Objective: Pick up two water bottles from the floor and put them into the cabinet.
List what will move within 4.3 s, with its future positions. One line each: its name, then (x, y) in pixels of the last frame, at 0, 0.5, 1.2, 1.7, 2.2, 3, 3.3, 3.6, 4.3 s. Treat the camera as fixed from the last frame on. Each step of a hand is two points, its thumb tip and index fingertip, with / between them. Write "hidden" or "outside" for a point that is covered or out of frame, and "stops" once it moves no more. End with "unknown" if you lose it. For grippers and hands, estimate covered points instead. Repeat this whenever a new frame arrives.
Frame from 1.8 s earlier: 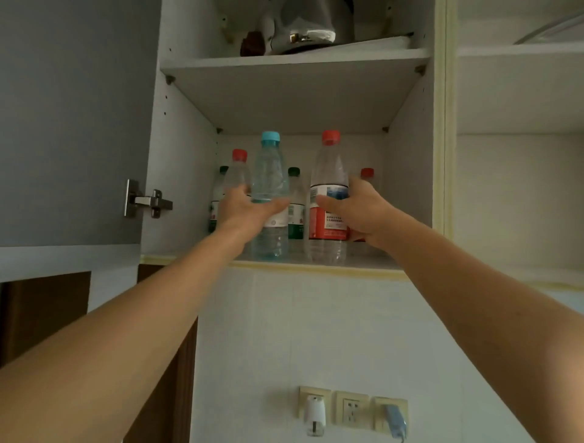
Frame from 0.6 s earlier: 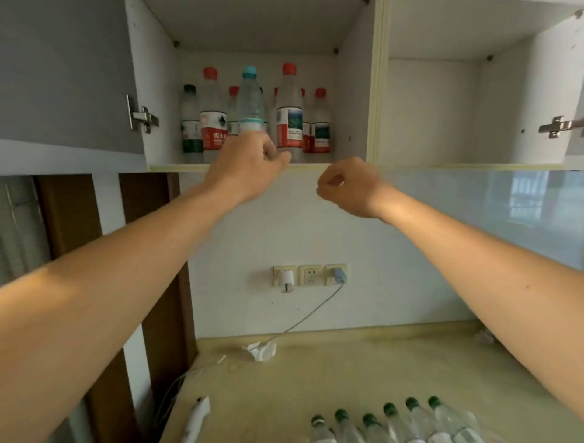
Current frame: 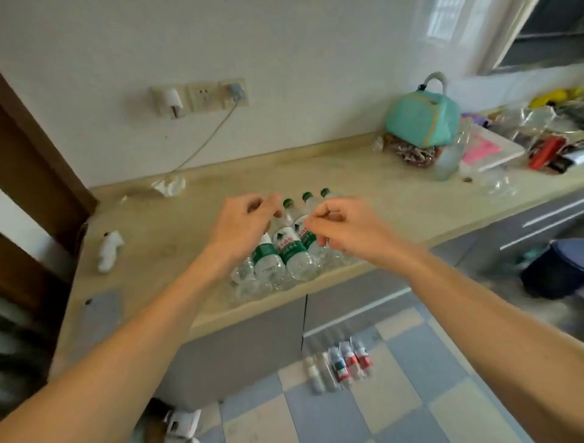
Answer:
clear white-capped bottle: (315, 375) (315, 375) (315, 375) (319, 373) (330, 417) (329, 429) (323, 398) (322, 404) (322, 407)
red-capped bottle with landscape label: (339, 364) (339, 364) (339, 364) (343, 372) (350, 400) (353, 413) (352, 391) (348, 389) (345, 390)
left hand: (278, 193)/(281, 219) (358, 348)/(361, 360) (345, 390)/(334, 383) (333, 383)/(324, 385) (341, 423)/(332, 419) (340, 409)/(332, 406) (338, 397)/(328, 385) (338, 403)/(329, 392) (336, 409)/(325, 395)
right hand: (303, 220)/(309, 232) (404, 354)/(400, 357) (367, 390)/(366, 385) (348, 393)/(347, 378) (353, 425)/(354, 413) (346, 407)/(353, 397) (347, 398)/(353, 383) (344, 398)/(349, 384) (340, 404)/(341, 389)

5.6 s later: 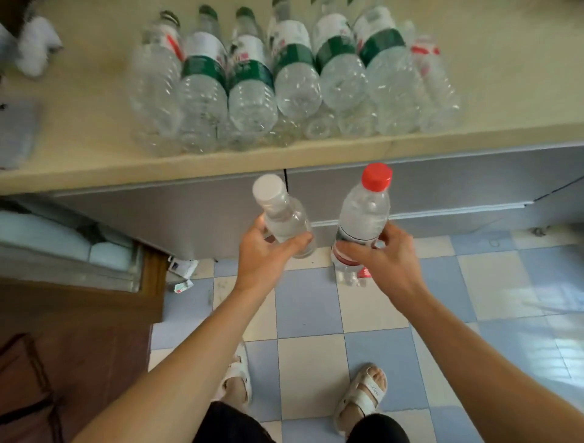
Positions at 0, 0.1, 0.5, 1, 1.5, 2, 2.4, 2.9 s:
clear white-capped bottle: (287, 217) (264, 197) outside hidden hidden hidden hidden hidden
red-capped bottle with landscape label: (361, 222) (353, 205) outside hidden hidden hidden hidden hidden
left hand: (310, 238)/(290, 218) (292, 223)/(271, 199) outside unknown
right hand: (340, 247)/(350, 229) (325, 239)/(337, 214) outside unknown

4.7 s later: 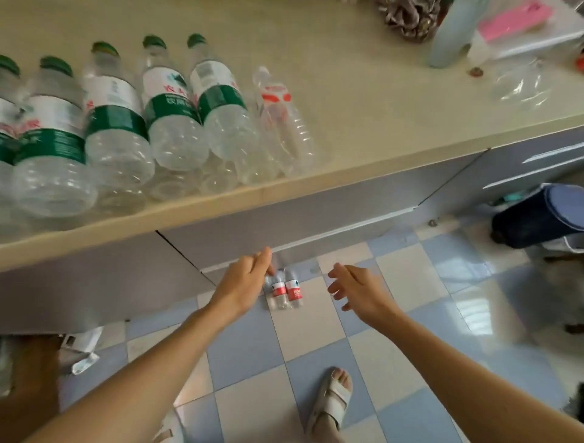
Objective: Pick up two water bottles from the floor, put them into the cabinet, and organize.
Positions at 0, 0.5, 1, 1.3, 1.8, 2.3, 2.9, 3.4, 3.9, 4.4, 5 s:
red-capped bottle with red and white label: (279, 291) (279, 291) (279, 291) (283, 295) (284, 319) (282, 312) (279, 306) (278, 307) (256, 316) (160, 320) outside
red-capped bottle with red and white label: (293, 288) (293, 288) (293, 288) (295, 294) (297, 320) (298, 313) (301, 311) (301, 311) (290, 320) (230, 311) outside
left hand: (266, 248)/(272, 278) (294, 289)/(288, 294) (286, 301)/(272, 291) (288, 308)/(277, 290) (291, 316)/(282, 301) (289, 310)/(282, 296) (284, 314)/(277, 300) (284, 315)/(280, 305) (267, 327)/(258, 316) (186, 333)/(168, 318) outside
right hand: (339, 265)/(328, 279) (322, 299)/(325, 298) (300, 302)/(305, 293) (294, 310)/(300, 298) (293, 315)/(304, 308) (294, 307)/(301, 296) (294, 317)/(305, 300) (293, 323)/(299, 308) (282, 336)/(289, 316) (215, 344)/(226, 313) outside

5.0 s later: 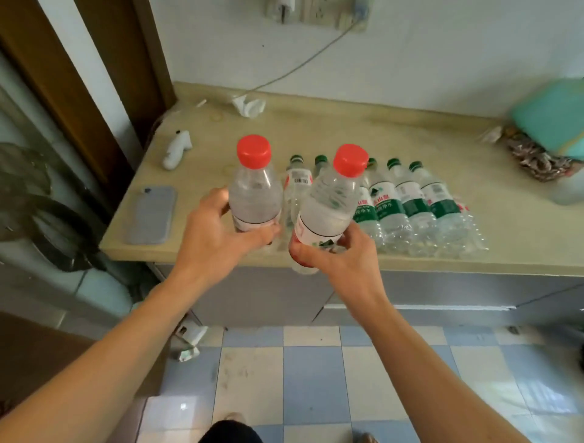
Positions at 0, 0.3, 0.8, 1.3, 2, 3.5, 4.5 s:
red-capped bottle with red and white label: (256, 196) outside hidden hidden outside hidden hidden
red-capped bottle with red and white label: (326, 210) outside hidden hidden outside hidden hidden
left hand: (281, 229)/(256, 200) (267, 31)/outside unknown
right hand: (293, 248)/(314, 221) (294, 58)/(327, 20) unknown

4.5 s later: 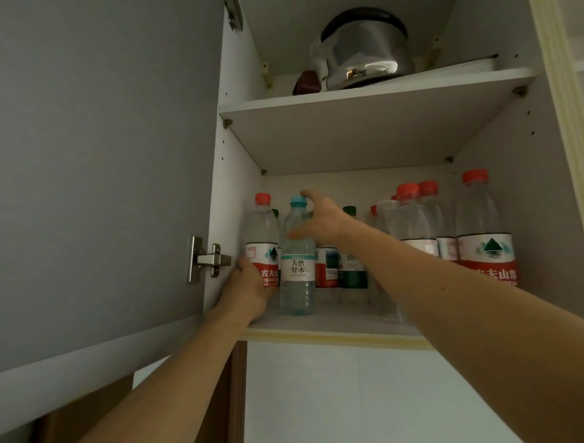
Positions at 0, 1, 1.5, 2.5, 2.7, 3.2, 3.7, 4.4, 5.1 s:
blue-capped water bottle: (297, 258) (288, 257) (289, 258) (295, 243) stops
red-capped bottle with landscape label: (439, 242) (439, 242) (439, 242) (439, 242) (439, 242) (439, 242) (439, 242) (439, 242) (431, 251)
red-capped bottle with red and white label: (415, 248) (415, 248) (415, 248) (415, 248) (417, 256) (399, 256) (326, 256) stops
red-capped bottle with red and white label: (485, 245) (485, 245) (485, 245) (485, 245) (485, 245) (485, 251) (413, 249) (366, 251) (353, 257)
left hand: (277, 287)/(252, 260) (268, 288)/(247, 268) (263, 293)/(246, 270) (353, 253)/(337, 243) (444, 268)/(398, 240) (427, 285)/(388, 248) (346, 284)/(320, 252) (334, 290)/(314, 227) (344, 290)/(328, 223)
right hand: (288, 234)/(299, 193) (282, 272)/(286, 252) (284, 279)/(289, 259) (419, 246)/(418, 219) (465, 261)/(477, 224) (466, 280)/(508, 232) (397, 287)/(433, 227) (366, 302)/(381, 223) (398, 277)/(425, 200)

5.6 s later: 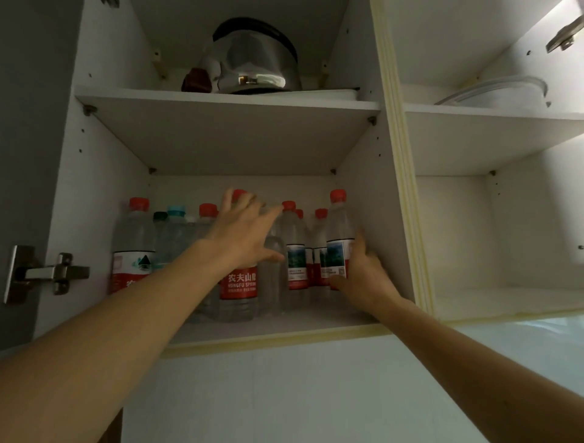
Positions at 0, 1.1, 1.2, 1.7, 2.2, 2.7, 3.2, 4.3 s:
red-capped bottle with landscape label: (293, 256) (293, 256) (293, 256) (289, 257) (284, 256) (282, 256) stops
clear white-capped bottle: (271, 269) (322, 260) (321, 261) (319, 260) (319, 260) (319, 260) (319, 260) (312, 253)
red-capped bottle with landscape label: (340, 251) (356, 248) (354, 249) (353, 249) (353, 248) (352, 250) (347, 251) (346, 248)
left hand: (287, 255)/(280, 202) (330, 208)/(324, 202) (330, 209)/(322, 203) (296, 204)/(293, 204) (295, 202)/(293, 204) (291, 200)/(288, 191) (238, 317)/(256, 234) (227, 307)/(226, 231)
right hand: (327, 275)/(350, 232) (324, 283)/(340, 232) (325, 286)/(333, 235) (322, 293)/(320, 245) (320, 294)/(321, 245) (320, 294)/(322, 244) (327, 302)/(316, 231) (274, 300)/(265, 237)

